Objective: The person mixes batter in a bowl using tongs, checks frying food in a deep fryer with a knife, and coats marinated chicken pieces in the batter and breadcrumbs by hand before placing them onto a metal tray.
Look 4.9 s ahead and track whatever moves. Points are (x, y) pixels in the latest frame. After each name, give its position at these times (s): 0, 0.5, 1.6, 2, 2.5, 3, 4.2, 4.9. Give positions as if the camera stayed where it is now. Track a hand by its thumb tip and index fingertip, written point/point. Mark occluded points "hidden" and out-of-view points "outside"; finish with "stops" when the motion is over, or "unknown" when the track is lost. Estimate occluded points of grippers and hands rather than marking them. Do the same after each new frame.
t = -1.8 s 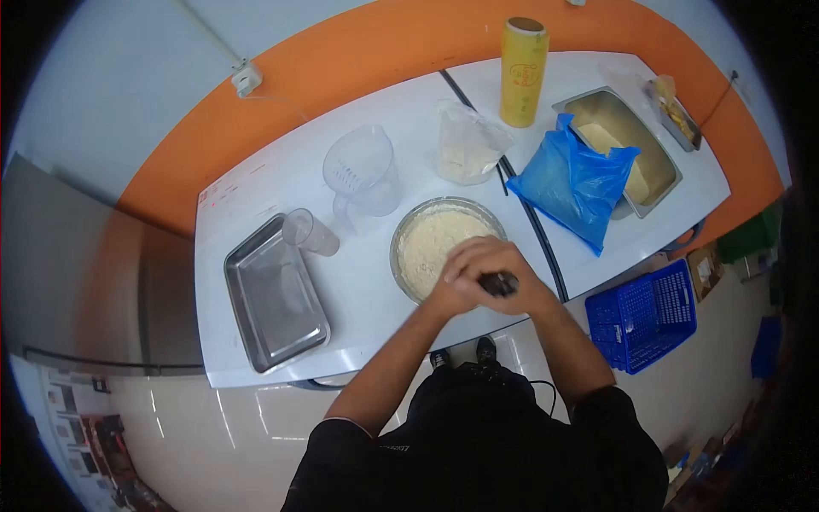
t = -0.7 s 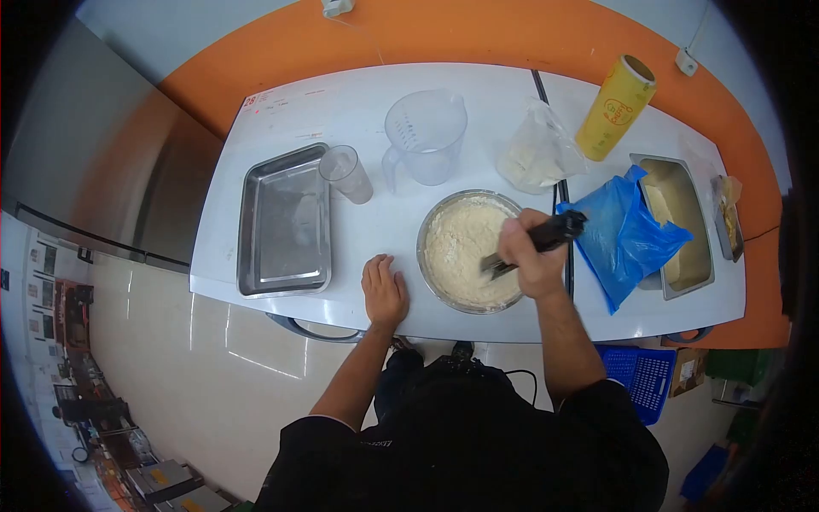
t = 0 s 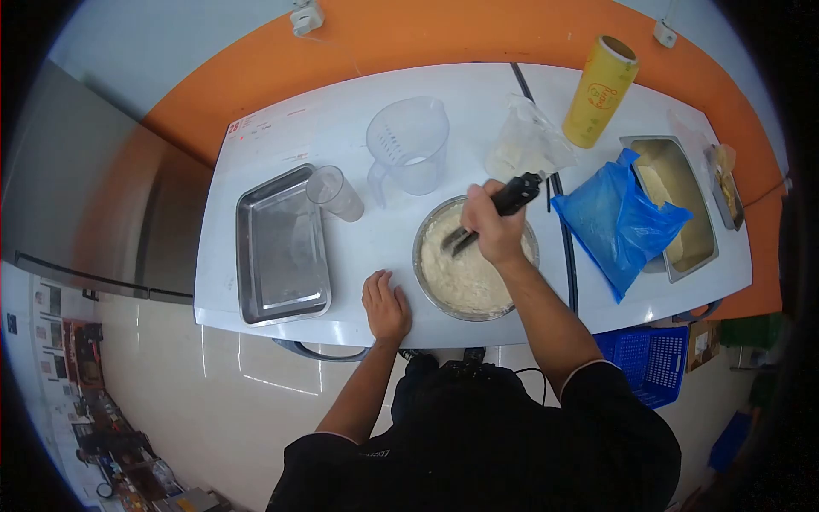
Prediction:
black kitchen tongs: (489, 215) (503, 215) (506, 176) (530, 189) (537, 207) (532, 229) (539, 214) (518, 227)
right hand: (472, 188)/(483, 214) (490, 183)/(499, 210) (508, 135)/(516, 159) (525, 144)/(528, 161) (526, 164)/(538, 187) (529, 184)/(538, 204) (546, 179)/(548, 197) (519, 191)/(527, 208)

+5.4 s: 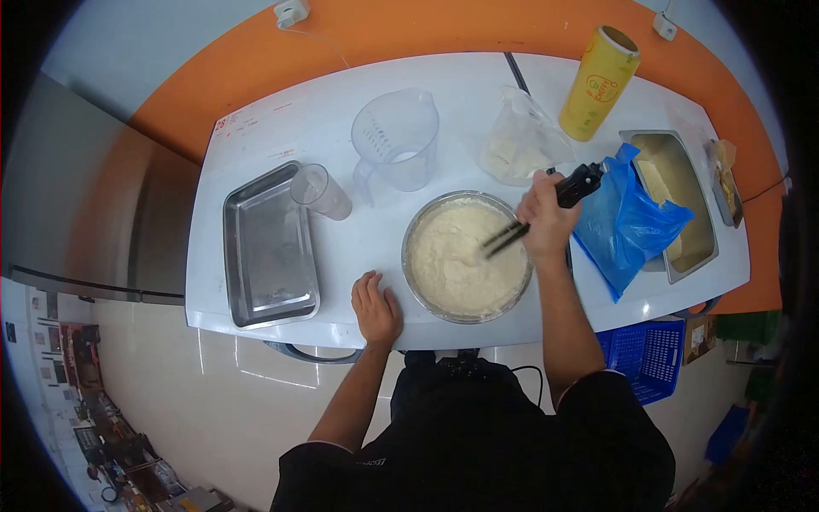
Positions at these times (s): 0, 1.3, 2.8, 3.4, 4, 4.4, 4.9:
black kitchen tongs: (539, 214) (520, 236) (531, 244) (546, 240) (553, 225) (529, 237) (538, 206)
right hand: (536, 174)/(543, 193) (532, 192)/(535, 211) (547, 197)/(551, 217) (556, 193)/(562, 209) (559, 179)/(564, 198) (546, 187)/(549, 210) (539, 163)/(545, 187)

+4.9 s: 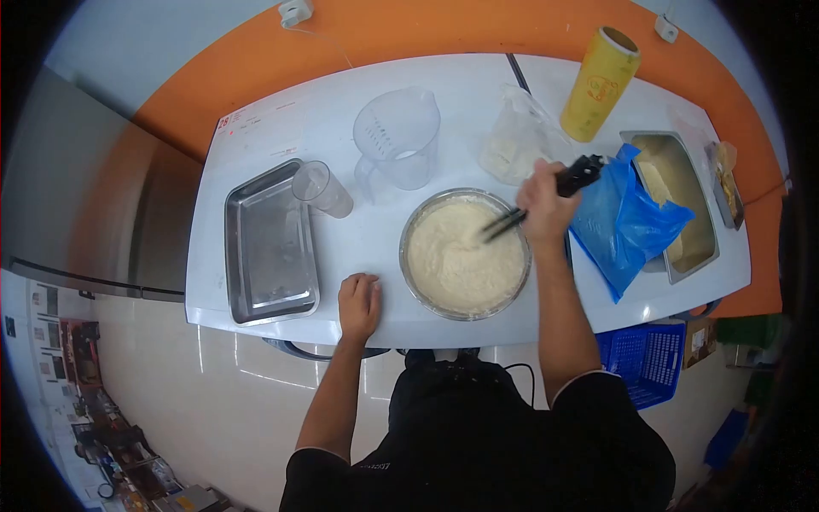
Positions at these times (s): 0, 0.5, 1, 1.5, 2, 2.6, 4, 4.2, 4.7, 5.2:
black kitchen tongs: (537, 204) (516, 219) (505, 193) (513, 214) (509, 198) (524, 201) (515, 201) (486, 206) (500, 198) (488, 201)
right hand: (539, 161)/(545, 184) (511, 170)/(523, 189) (512, 148)/(518, 167) (518, 158)/(526, 179) (523, 146)/(528, 165) (548, 149)/(543, 163) (524, 149)/(524, 171) (496, 160)/(495, 178) (506, 159)/(506, 176) (476, 167)/(483, 177)

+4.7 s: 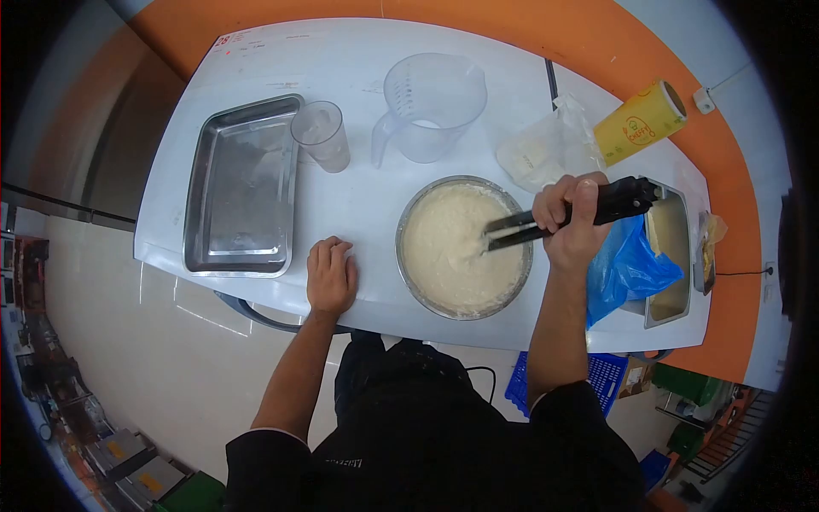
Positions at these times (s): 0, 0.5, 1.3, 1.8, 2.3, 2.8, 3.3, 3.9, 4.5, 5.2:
black kitchen tongs: (561, 216) (532, 210) (501, 213) (493, 206) (457, 217) (494, 183) (509, 200) (560, 206) (565, 218) (544, 231)
left hand: (350, 260)/(348, 246) (349, 260)/(346, 246) (356, 257)/(357, 250) (400, 253)/(403, 266) (402, 253)/(402, 267) (401, 253)/(403, 268) (402, 256)/(405, 269) stops
right hand: (582, 180)/(573, 195) (532, 170)/(535, 183) (461, 219)/(478, 224) (458, 218)/(481, 224) (428, 236)/(451, 233) (455, 181)/(472, 190) (494, 159)/(508, 182) (547, 155)/(556, 186) (573, 166)/(573, 194) (576, 173)/(570, 200)

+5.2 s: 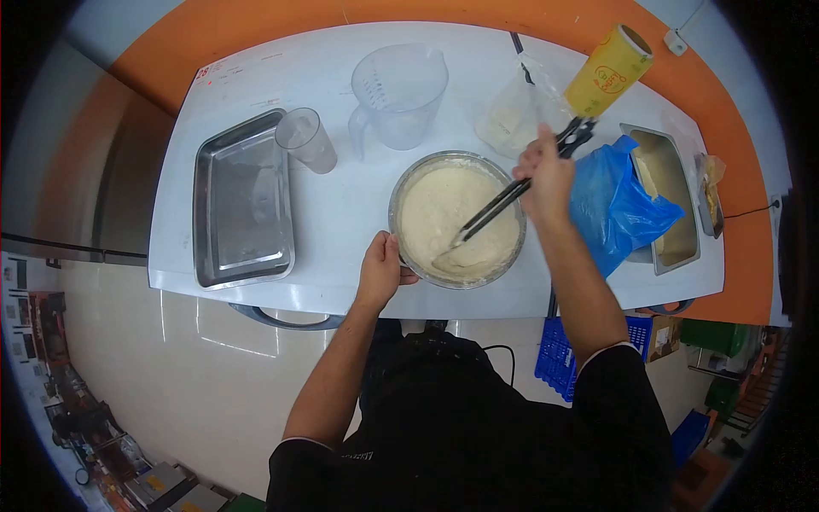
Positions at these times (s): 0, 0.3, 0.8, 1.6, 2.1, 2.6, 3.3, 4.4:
black kitchen tongs: (522, 184) (528, 190) (518, 194) (557, 191) (538, 194) (541, 203) (531, 194) (524, 176)
right hand: (541, 123)/(541, 150) (539, 129)/(541, 157) (535, 137)/(532, 161) (592, 142)/(580, 168) (567, 137)/(558, 161) (552, 150)/(548, 172) (567, 152)/(556, 173) (570, 148)/(559, 159)

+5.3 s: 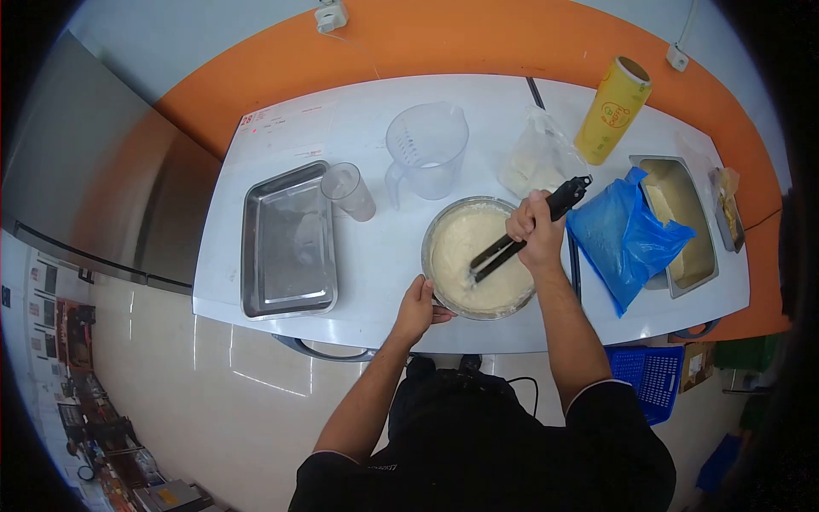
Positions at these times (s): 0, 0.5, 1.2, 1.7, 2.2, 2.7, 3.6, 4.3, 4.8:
black kitchen tongs: (525, 232) (537, 208) (534, 199) (524, 185) (530, 222) (550, 218) (571, 233) (523, 222) (466, 327)
left hand: (430, 280)/(440, 283) (430, 279)/(439, 282) (429, 278)/(439, 282) (429, 278)/(439, 283) (428, 278)/(439, 286) (429, 277)/(440, 282) (428, 277)/(440, 285) (393, 328)/(385, 324) (422, 329)/(422, 316)
right hand: (534, 191)/(534, 215) (524, 168)/(529, 186) (524, 161)/(529, 181) (502, 149)/(512, 171) (527, 182)/(536, 203) (586, 174)/(581, 195) (578, 194)/(575, 207) (513, 212)/(504, 205) (452, 353)/(436, 337)

